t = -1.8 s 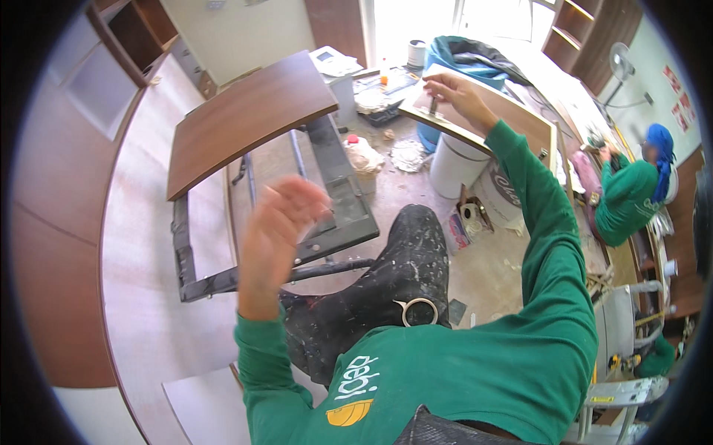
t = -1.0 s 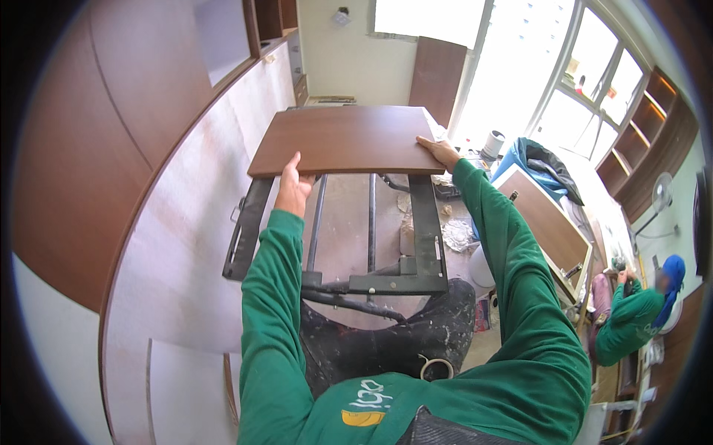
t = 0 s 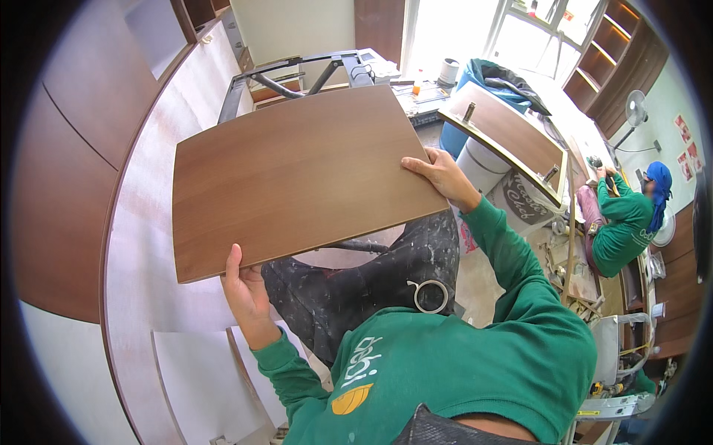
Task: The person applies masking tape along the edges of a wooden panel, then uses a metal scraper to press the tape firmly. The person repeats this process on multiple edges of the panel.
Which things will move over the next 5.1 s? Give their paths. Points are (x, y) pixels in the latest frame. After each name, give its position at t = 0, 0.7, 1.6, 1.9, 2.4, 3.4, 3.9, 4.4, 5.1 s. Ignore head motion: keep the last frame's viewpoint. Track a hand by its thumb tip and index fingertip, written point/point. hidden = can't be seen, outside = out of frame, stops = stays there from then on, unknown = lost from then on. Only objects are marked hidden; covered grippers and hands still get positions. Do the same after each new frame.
brown wooden panel: (299, 178) (306, 188) (326, 191) (317, 201) stops
left hand: (233, 246)/(228, 234) (242, 247)/(246, 239) (293, 236)/(266, 191) (265, 159)/(237, 141) (386, 174)/(374, 130) (239, 159)/(214, 148) (404, 187)/(395, 142) (196, 170)/(181, 160) (295, 236)/(277, 195)
right hand: (403, 161)/(402, 163) (411, 179)/(416, 178) (399, 138)/(406, 114) (446, 232)/(451, 220) (439, 251)/(447, 235) (432, 252)/(440, 232) (437, 252)/(444, 233) stops

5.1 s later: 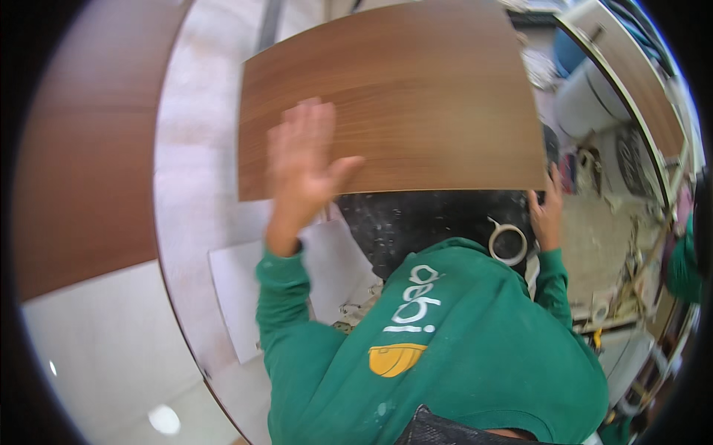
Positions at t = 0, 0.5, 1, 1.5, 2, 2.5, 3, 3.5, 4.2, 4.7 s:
masking tape roll: (508, 245) (508, 245) (508, 245) (522, 237) (574, 240) (542, 195) (535, 214) (529, 248) (495, 231) (512, 243)
left hand: (353, 158)/(328, 108) (412, 151)/(390, 81) (519, 245)/(536, 238) (472, 219)/(480, 202) (516, 228)/(531, 177) (537, 160)/(542, 110) (515, 71)/(511, 56) outside outside outside
right hand: (530, 188)/(542, 166) (520, 187)/(536, 165) (560, 227)/(556, 230) (524, 265)/(526, 257) (561, 268)/(568, 263) (544, 235)/(550, 235) (517, 270)/(538, 266) (510, 283)/(530, 271) (494, 243)/(539, 182) (500, 244)/(520, 196)

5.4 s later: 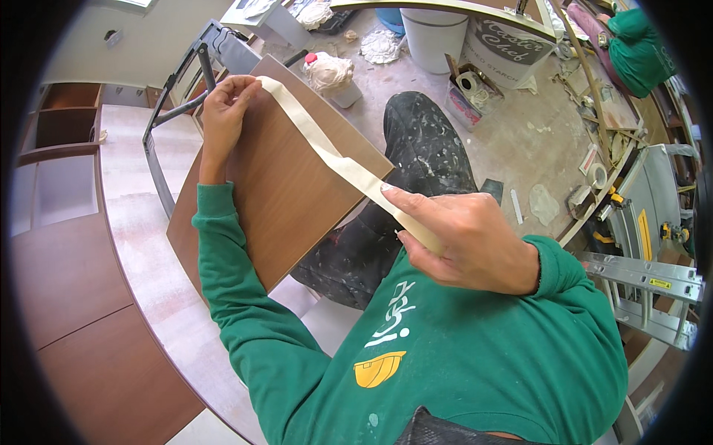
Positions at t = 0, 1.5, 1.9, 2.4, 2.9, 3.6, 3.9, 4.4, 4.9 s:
masking tape roll: (421, 230) (461, 200) (480, 198) (420, 220) (418, 226) (423, 221) (424, 221) (423, 220) (431, 208)
left hand: (256, 84)/(256, 81) (252, 54)/(252, 55) (269, 63)/(266, 65) (248, 54)/(247, 54) (258, 54)/(256, 55) (262, 53)/(259, 54) (262, 54)/(258, 54) (261, 54)/(251, 48) (265, 54)/(262, 49)
right hand: (409, 237)/(391, 189) (449, 216)/(430, 154) (473, 211)/(460, 155) (419, 234)/(391, 183) (409, 236)/(382, 185) (413, 233)/(387, 177) (416, 233)/(389, 177) (413, 232)/(388, 178) (417, 226)/(397, 173)

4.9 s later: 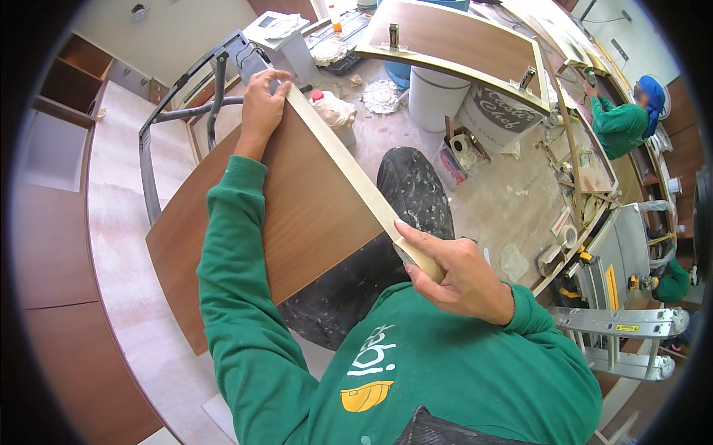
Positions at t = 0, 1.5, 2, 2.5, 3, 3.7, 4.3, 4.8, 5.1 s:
masking tape roll: (421, 259) (419, 266) (409, 266) (403, 261) (405, 268) (416, 264) (401, 271) stops
left hand: (286, 81)/(284, 76) (275, 111)/(295, 91) (275, 109)/(295, 90) (276, 109)/(295, 90) (279, 111)/(297, 90) (277, 111)/(297, 91) (306, 111)/(292, 89) stops
right hand: (412, 274)/(400, 224) (408, 269)/(411, 214) (403, 240)/(395, 236) (398, 238)/(399, 238) (399, 233)/(400, 236) (396, 215)/(407, 230) (386, 225)/(403, 242) stops

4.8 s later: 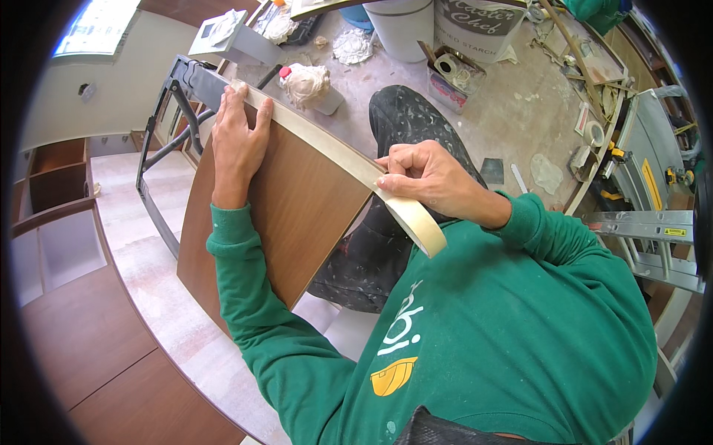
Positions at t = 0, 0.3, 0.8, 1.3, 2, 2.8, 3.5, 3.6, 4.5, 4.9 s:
masking tape roll: (414, 224) (415, 225) (415, 225) (417, 225) (416, 226) (416, 222) (405, 206) (401, 203) (388, 186) (388, 186)
left hand: (266, 101)/(241, 85) (267, 101)/(240, 85) (263, 101)/(238, 82) (264, 101)/(238, 83) (298, 120)/(235, 84) (300, 118)/(236, 83) (290, 106)/(242, 77) (260, 91)/(221, 78) (195, 102)/(188, 99) (201, 98)/(191, 97)
right hand: (381, 182)/(407, 191) (380, 182)/(404, 193) (379, 184)/(406, 195) (378, 182)/(408, 193) (379, 181)/(404, 194) (381, 181)/(398, 196) (389, 184)/(389, 176) (391, 179)/(388, 172) (494, 189)/(503, 173) (493, 187)/(499, 159)

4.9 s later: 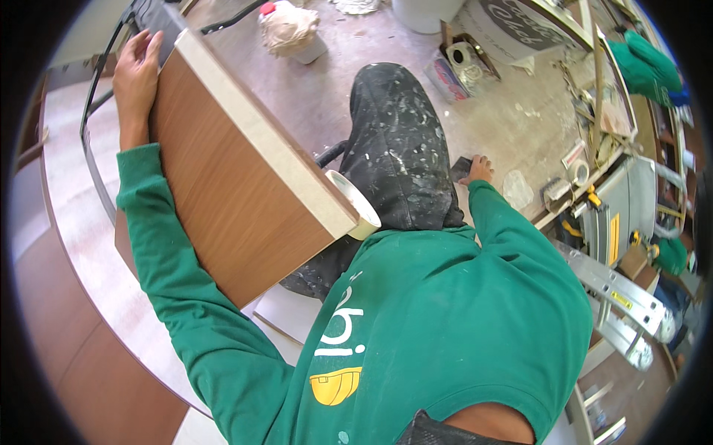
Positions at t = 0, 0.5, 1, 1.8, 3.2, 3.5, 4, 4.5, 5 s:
flat metal scraper: (461, 169) (461, 166) (464, 171) (160, 67) (130, 51) (117, 78) (295, 313) (514, 383) (461, 246)
left hand: (156, 35)/(146, 32) (158, 33)/(149, 28) (160, 29)/(153, 24) (197, 24)/(204, 31) (199, 28)/(212, 8) (159, 25)/outside (248, 73)/(238, 42) outside outside
right hand: (460, 183)/(475, 158) (457, 182)/(471, 157) (468, 175)/(474, 164) (314, 34)/(268, 24) (247, 31)/(208, 25) (261, 52)/(198, 47) (374, 139)/(313, 137) (480, 167)/(460, 152) (457, 127)/(419, 94)

